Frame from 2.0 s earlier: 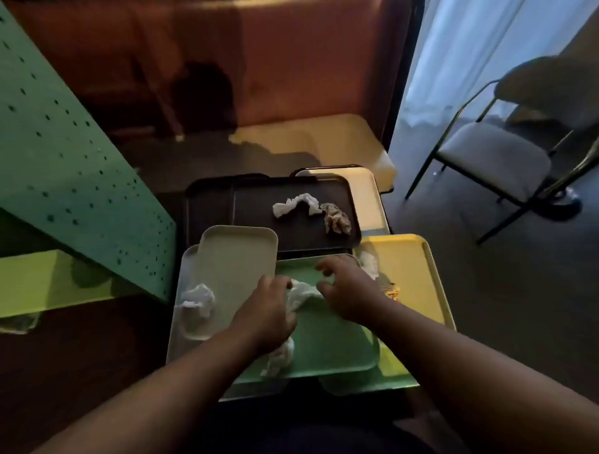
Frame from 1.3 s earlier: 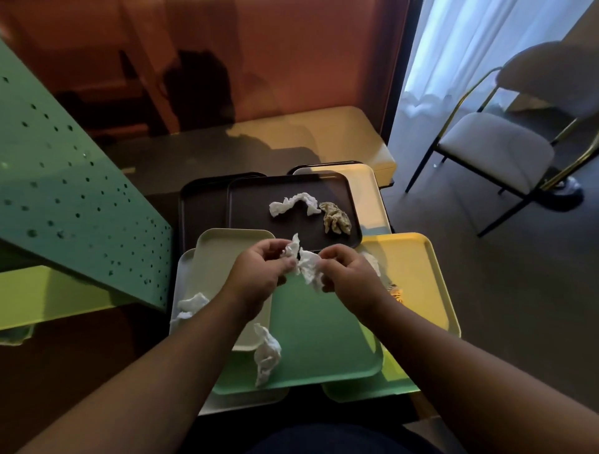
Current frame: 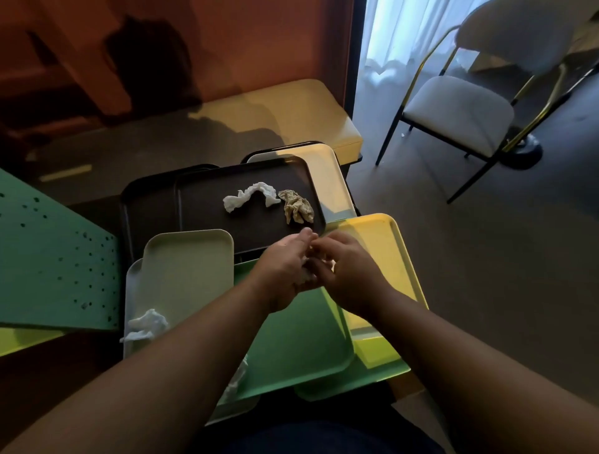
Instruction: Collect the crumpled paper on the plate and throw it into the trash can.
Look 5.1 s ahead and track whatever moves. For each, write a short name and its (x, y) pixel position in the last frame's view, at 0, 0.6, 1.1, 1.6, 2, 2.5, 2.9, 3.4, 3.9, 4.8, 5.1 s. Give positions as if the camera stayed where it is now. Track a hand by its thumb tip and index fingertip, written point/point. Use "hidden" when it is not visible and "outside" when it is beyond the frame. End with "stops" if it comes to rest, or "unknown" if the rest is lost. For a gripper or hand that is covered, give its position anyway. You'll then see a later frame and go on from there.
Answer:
crumpled white paper: hidden (334, 237) (206, 287) (181, 331) hidden hidden hidden hidden hidden hidden hidden
crumpled white paper: (236, 377) (236, 377) (236, 377) (219, 334) (123, 363) (99, 386) hidden hidden hidden hidden hidden
crumpled white paper: (146, 326) (146, 326) (146, 326) (146, 326) (155, 324) (166, 321) (197, 306) (246, 262) hidden hidden hidden
crumpled brown paper: (297, 208) (297, 208) (297, 208) (297, 208) (297, 208) (297, 208) (297, 208) (287, 202) (247, 231) hidden hidden
long crumpled white paper: (251, 194) (251, 194) (251, 194) (251, 194) (251, 194) (251, 194) (251, 194) (251, 194) (251, 194) (263, 200) (292, 205)
left hand: (309, 236)/(320, 240) (288, 239)/(282, 247) (201, 273)/(207, 253) (180, 288)/(184, 296) (121, 315)/(145, 322) (93, 351)/(110, 343) (172, 262)/(186, 272) (232, 226)/(235, 230) (222, 218)/(231, 213) (251, 207)/(251, 197) (280, 183)/(300, 195)
right hand: (309, 258)/(307, 248) (334, 239)/(337, 237) (227, 338)/(233, 306) (234, 314)/(231, 315) (158, 330)/(133, 318) (162, 318)/(165, 322) (178, 290)/(171, 289) (290, 225)/(286, 214) (237, 208)/(241, 195) (261, 214)/(258, 213) (290, 210)/(288, 210)

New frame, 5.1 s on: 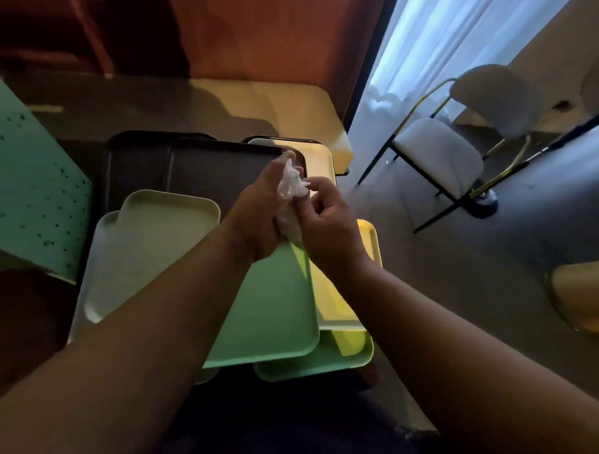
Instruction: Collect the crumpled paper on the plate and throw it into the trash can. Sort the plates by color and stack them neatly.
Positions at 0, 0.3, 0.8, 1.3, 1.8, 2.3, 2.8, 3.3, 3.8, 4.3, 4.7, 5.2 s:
long crumpled white paper: (291, 190) (370, 212) (554, 332) outside outside outside outside hidden hidden hidden hidden hidden
small beige tray: (337, 295) (337, 295) (337, 295) (337, 295) (337, 295) (337, 295) (337, 295) (337, 295) (347, 281) (365, 253) (307, 194) (169, 249)
small beige tray: (154, 255) (154, 255) (154, 255) (154, 255) (154, 255) (154, 255) (154, 255) (154, 255) (154, 255) (154, 255) (154, 255) (159, 320)
left hand: (293, 161)/(308, 177) (371, 195)/(377, 198) (596, 320)/(591, 341) outside outside outside outside (538, 298)/(538, 272) (351, 266)/(351, 245) (311, 259)/(310, 238) (256, 212)/(233, 204) (97, 258)/(107, 251)
right hand: (296, 188)/(293, 189) (387, 215)/(379, 201) (587, 333)/(588, 330) outside outside outside outside (559, 295)/(536, 288) (374, 265)/(380, 261) (393, 257)/(400, 252) (352, 198)/(353, 196) (211, 253)/(216, 254)

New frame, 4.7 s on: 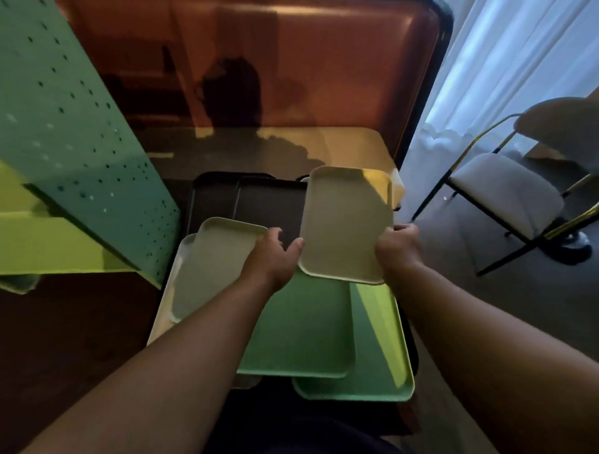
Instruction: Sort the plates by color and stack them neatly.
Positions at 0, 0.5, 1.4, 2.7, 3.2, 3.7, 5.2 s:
small beige tray: (346, 225) (226, 266) (239, 270) (287, 263) (294, 206) (295, 194) (382, 295)
small beige tray: (217, 269) (227, 331) (262, 280) (294, 277) (299, 221) (300, 209) hidden
green tray: (290, 323) (290, 323) (290, 323) (287, 272) (293, 213) (288, 201) (376, 291)
dark brown tray: (276, 208) (276, 208) (276, 208) (276, 208) (291, 260) hidden hidden
green tray: (370, 342) (370, 342) (370, 342) (370, 342) (370, 342) (370, 342) (333, 359)
left hand: (300, 239)/(282, 231) (176, 269)/(183, 264) (195, 245)/(186, 240) (229, 265)/(224, 259) (242, 208)/(240, 213) (228, 190)/(223, 189) (295, 288)/(289, 276)
right hand: (389, 230)/(390, 228) (261, 272)/(265, 274) (283, 266)/(277, 250) (339, 255)/(344, 247) (330, 212)/(351, 200) (330, 218)/(350, 216) (408, 289)/(410, 289)

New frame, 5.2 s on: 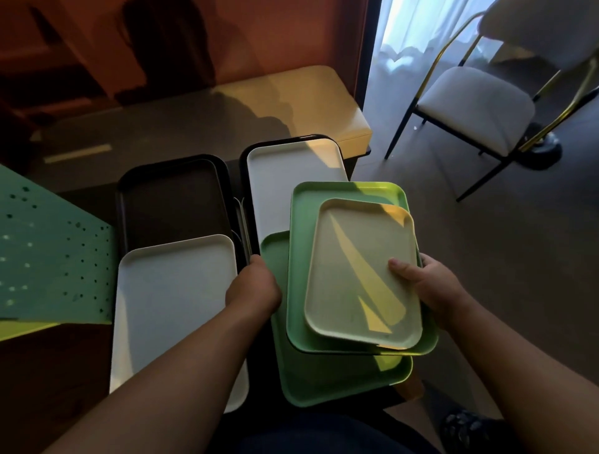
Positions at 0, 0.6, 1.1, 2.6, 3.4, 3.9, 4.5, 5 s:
small beige tray: (362, 272) (347, 279) (309, 247) (270, 253) (278, 244) (339, 222) (332, 240) (255, 244)
green tray: (356, 268) (340, 274) (298, 236) (262, 245) (272, 235) (336, 178) (337, 210) (239, 238)
dark brown tray: hidden hidden hidden hidden hidden (338, 125) (337, 183) hidden
green tray: (323, 351) (303, 324) (293, 340) (280, 348) (290, 343) (313, 262) (337, 175) hidden
white tray: (285, 178) (285, 178) hidden (329, 200) (341, 216) (339, 105) (335, 166) hidden
left hand: (268, 285)/(259, 272) (256, 255)/(259, 251) (225, 224)/(239, 222) (228, 253)/(233, 246) (239, 237)/(232, 223) (289, 231)/(263, 188) (292, 244)/(271, 206) (205, 195)/(202, 218)
right hand: (389, 261)/(392, 257) (370, 267)/(378, 256) (338, 232)/(344, 209) (364, 235)/(364, 227) (350, 222)/(335, 235) (359, 232)/(371, 191) (364, 245)/(370, 211) (283, 218)/(293, 204)

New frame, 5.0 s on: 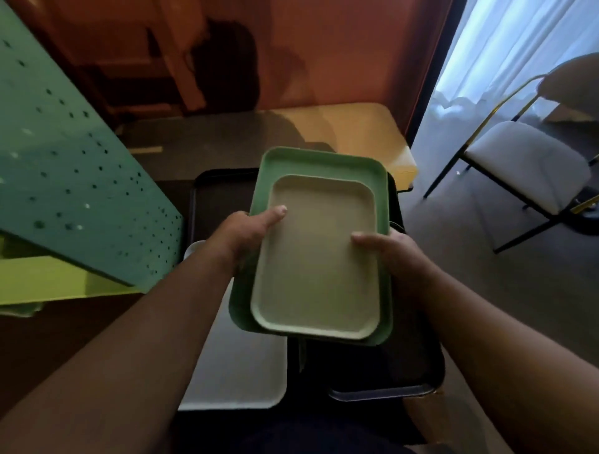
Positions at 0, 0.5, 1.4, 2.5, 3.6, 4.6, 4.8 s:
small beige tray: (318, 255) (281, 289) (264, 287) (301, 280) (297, 275) (274, 243) (289, 213)
green tray: (314, 245) (276, 283) (258, 276) (287, 270) (288, 265) (260, 241) (270, 219)
white tray: hidden hidden hidden hidden hidden (212, 334) (227, 327)
white tray: (234, 346) (201, 347) (176, 242) hidden hidden (211, 343) (227, 335)
dark brown tray: (223, 201) (223, 201) (223, 201) (223, 201) (224, 223) (263, 283) (275, 302)
left hand: (290, 203)/(273, 223) (183, 317)/(167, 316) (180, 281)/(191, 281) (226, 241)/(238, 250) (181, 261)/(181, 253) (149, 223)/(183, 240) (127, 186)/(193, 210)
right hand: (350, 235)/(354, 225) (302, 267)/(308, 259) (293, 264)/(300, 248) (330, 268)/(317, 270) (324, 258)/(318, 261) (325, 232)/(312, 234) (346, 198)/(325, 188)

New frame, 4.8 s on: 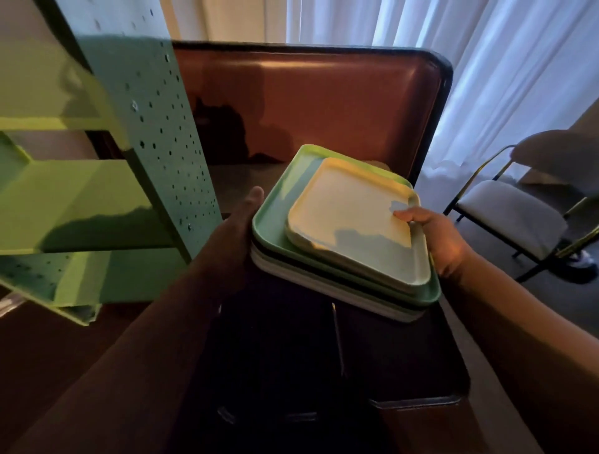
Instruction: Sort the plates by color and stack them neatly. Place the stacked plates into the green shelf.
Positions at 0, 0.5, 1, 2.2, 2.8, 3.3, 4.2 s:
small beige tray: (360, 220) (407, 80) hidden outside outside outside hidden
small beige tray: (356, 267) (395, 122) hidden hidden hidden hidden hidden
green tray: (344, 225) (402, 131) hidden outside outside outside hidden
dark brown tray: (332, 277) (401, 147) hidden outside outside outside hidden
green tray: hidden (390, 159) outside outside outside hidden hidden
white tray: (332, 288) (432, 168) hidden outside outside outside hidden
white tray: (332, 295) (431, 179) hidden outside outside outside hidden
dark brown tray: (332, 301) (384, 187) outside (30, 106) (44, 140) hidden hidden
black tray: (398, 351) (398, 351) (398, 351) (398, 351) (398, 351) (398, 351) (407, 315)
left hand: (258, 194)/(294, 215) (313, 91)/(319, 110) unknown
right hand: (395, 214)/(377, 208) (460, 53)/(441, 63) unknown

